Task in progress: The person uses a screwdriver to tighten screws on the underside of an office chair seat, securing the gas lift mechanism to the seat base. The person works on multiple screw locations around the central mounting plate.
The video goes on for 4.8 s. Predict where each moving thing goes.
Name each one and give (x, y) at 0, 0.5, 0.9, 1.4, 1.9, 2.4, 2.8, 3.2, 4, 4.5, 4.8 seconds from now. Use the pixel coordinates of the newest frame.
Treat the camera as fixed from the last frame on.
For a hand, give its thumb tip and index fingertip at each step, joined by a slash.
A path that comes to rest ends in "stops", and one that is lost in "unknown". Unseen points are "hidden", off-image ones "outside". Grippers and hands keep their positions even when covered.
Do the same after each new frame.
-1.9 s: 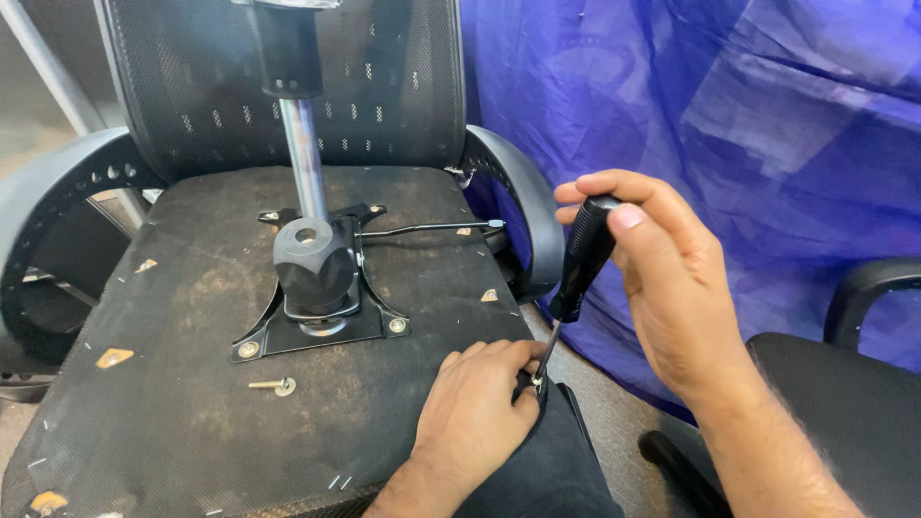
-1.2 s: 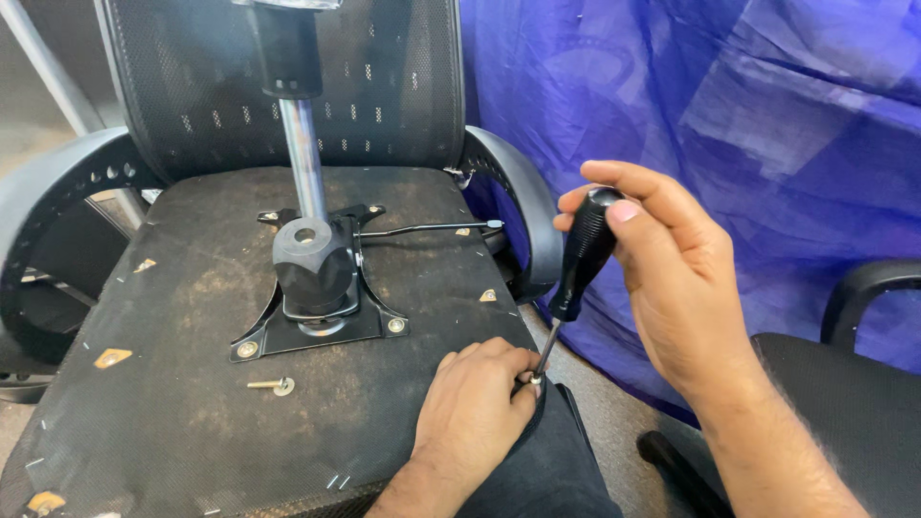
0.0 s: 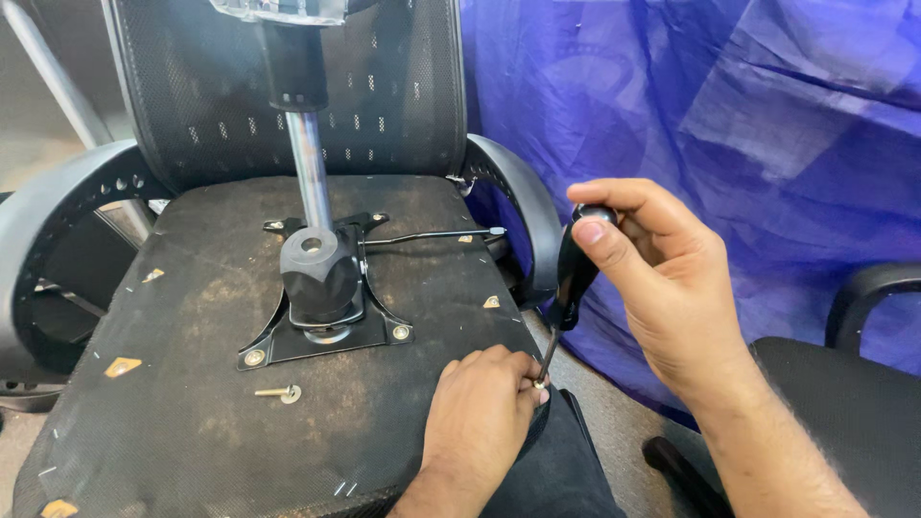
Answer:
left hand: (543, 390)/(538, 385) (542, 395)/(544, 379) (546, 399)/(516, 395) (546, 395)/(529, 386) (540, 389)/(531, 377) (545, 389)/(540, 374) (552, 395)/(526, 385) (545, 395)/(538, 387) stops
right hand: (589, 227)/(579, 199) (588, 230)/(574, 193) (589, 231)/(576, 196) (597, 224)/(578, 193) (578, 228)/(561, 202) (578, 227)/(555, 200) (572, 228)/(557, 206) (566, 224)/(559, 195) (607, 215)/(570, 200) (592, 221)/(586, 191) (592, 222)/(585, 192)

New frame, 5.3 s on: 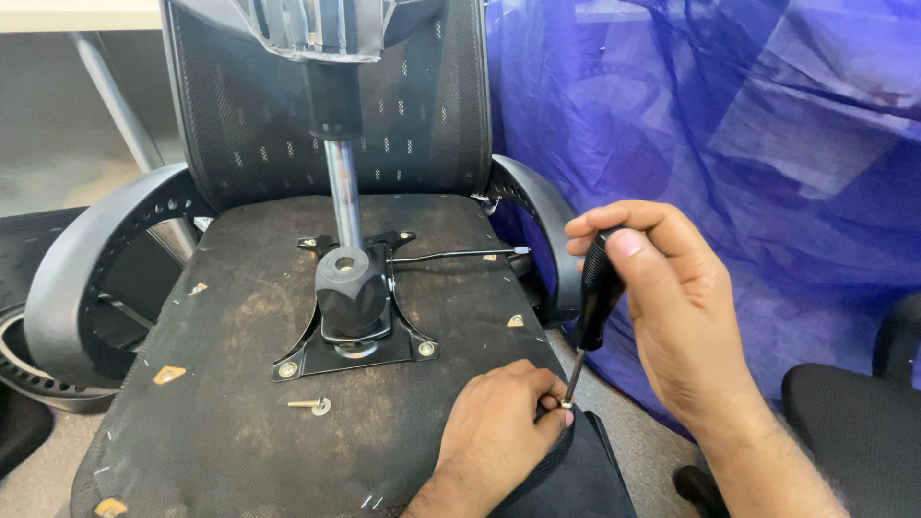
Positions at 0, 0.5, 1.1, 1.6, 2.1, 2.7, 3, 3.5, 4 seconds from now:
black-handled screwdriver: (596, 307) (591, 308) (586, 308) (586, 310) (576, 305) (586, 303) (581, 305) stops
right hand: (607, 245)/(596, 216) (587, 247)/(589, 211) (610, 247)/(590, 221) (589, 251)/(585, 217) (598, 245)/(576, 227) (614, 237)/(583, 220) (602, 241)/(582, 225) (603, 245)/(586, 220) (588, 248)/(578, 235)

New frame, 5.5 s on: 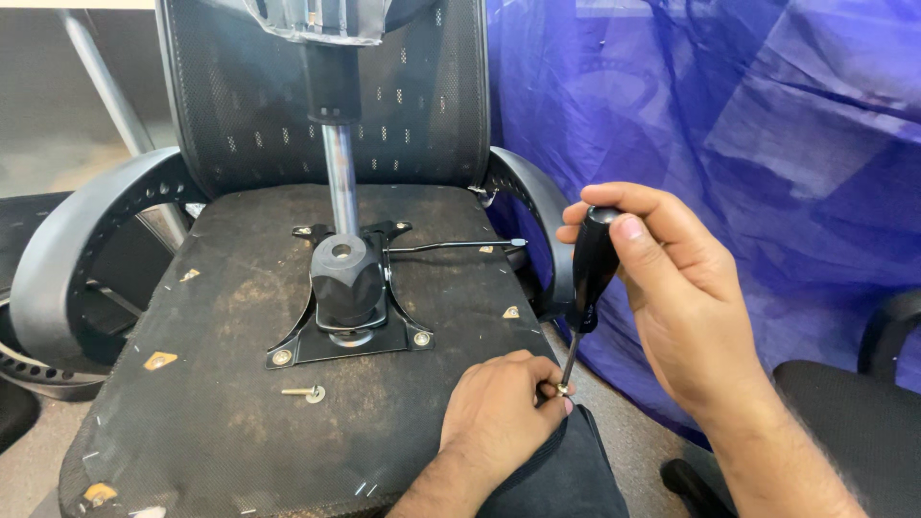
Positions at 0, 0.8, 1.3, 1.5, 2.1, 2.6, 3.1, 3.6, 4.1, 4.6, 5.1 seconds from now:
black-handled screwdriver: (587, 291) (591, 290) (602, 271) (604, 260) (595, 262) (474, 271) (457, 271) (548, 218) (543, 225) (538, 228) (530, 227)
small metal bolt: (561, 391) (561, 389) (554, 378) (532, 363) (392, 361) (360, 392) hidden hidden hidden hidden hidden
left hand: (568, 407)/(556, 398) (568, 403)/(550, 397) (571, 389)/(546, 384) (551, 371)/(538, 365) (402, 373)/(392, 342) (369, 395)/(360, 373) (369, 398)/(375, 377) (389, 398)/(391, 384) (392, 402)/(393, 389) stops
right hand: (623, 226)/(592, 202) (598, 234)/(597, 196) (649, 210)/(630, 173) (662, 196)/(659, 159) (658, 199)/(667, 171) (489, 217)/(494, 186) (445, 261)/(466, 187) (542, 210)/(574, 139) (538, 217)/(562, 149) (534, 200)/(551, 155) (533, 184)/(533, 153)

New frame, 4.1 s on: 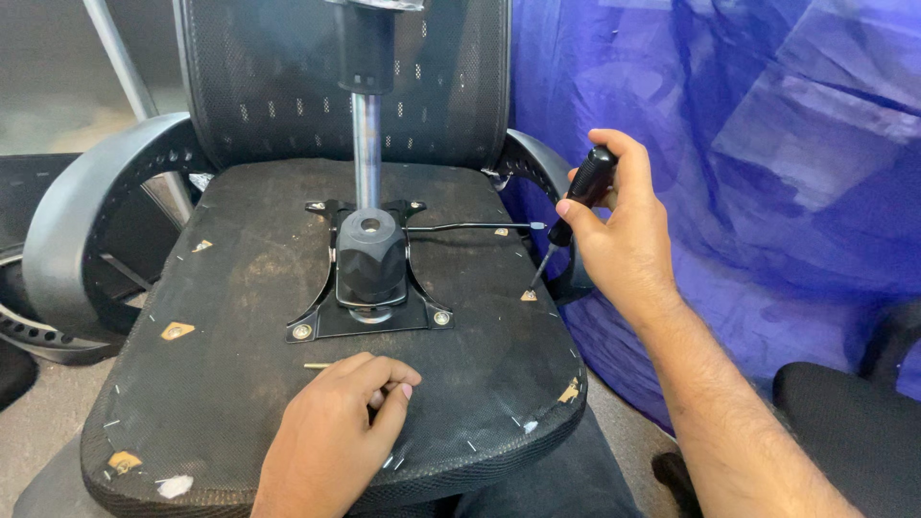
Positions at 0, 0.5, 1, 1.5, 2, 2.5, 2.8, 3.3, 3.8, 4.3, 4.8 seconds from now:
right hand: (564, 208)/(595, 139) (563, 190)/(583, 144) (564, 174)/(565, 142) (560, 144)/(555, 145) (588, 153)/(586, 134) (580, 159)/(574, 140) (577, 158)/(574, 141) (586, 159)/(581, 144) (591, 159)/(585, 139) (590, 155)/(583, 132) (582, 156)/(578, 135)

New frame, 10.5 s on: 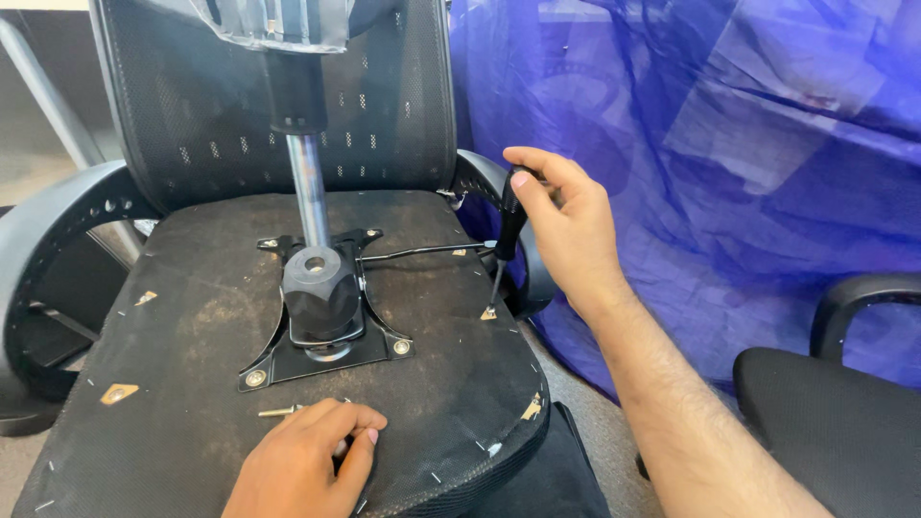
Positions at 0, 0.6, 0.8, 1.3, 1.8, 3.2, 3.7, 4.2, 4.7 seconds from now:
right hand: (515, 178)/(506, 156) (523, 179)/(516, 154) (531, 180)/(528, 158) (537, 181)/(523, 153) (530, 182)/(518, 146) (517, 174)/(500, 155) (509, 176)/(509, 159) (537, 164)/(528, 150) (538, 168)/(532, 148)

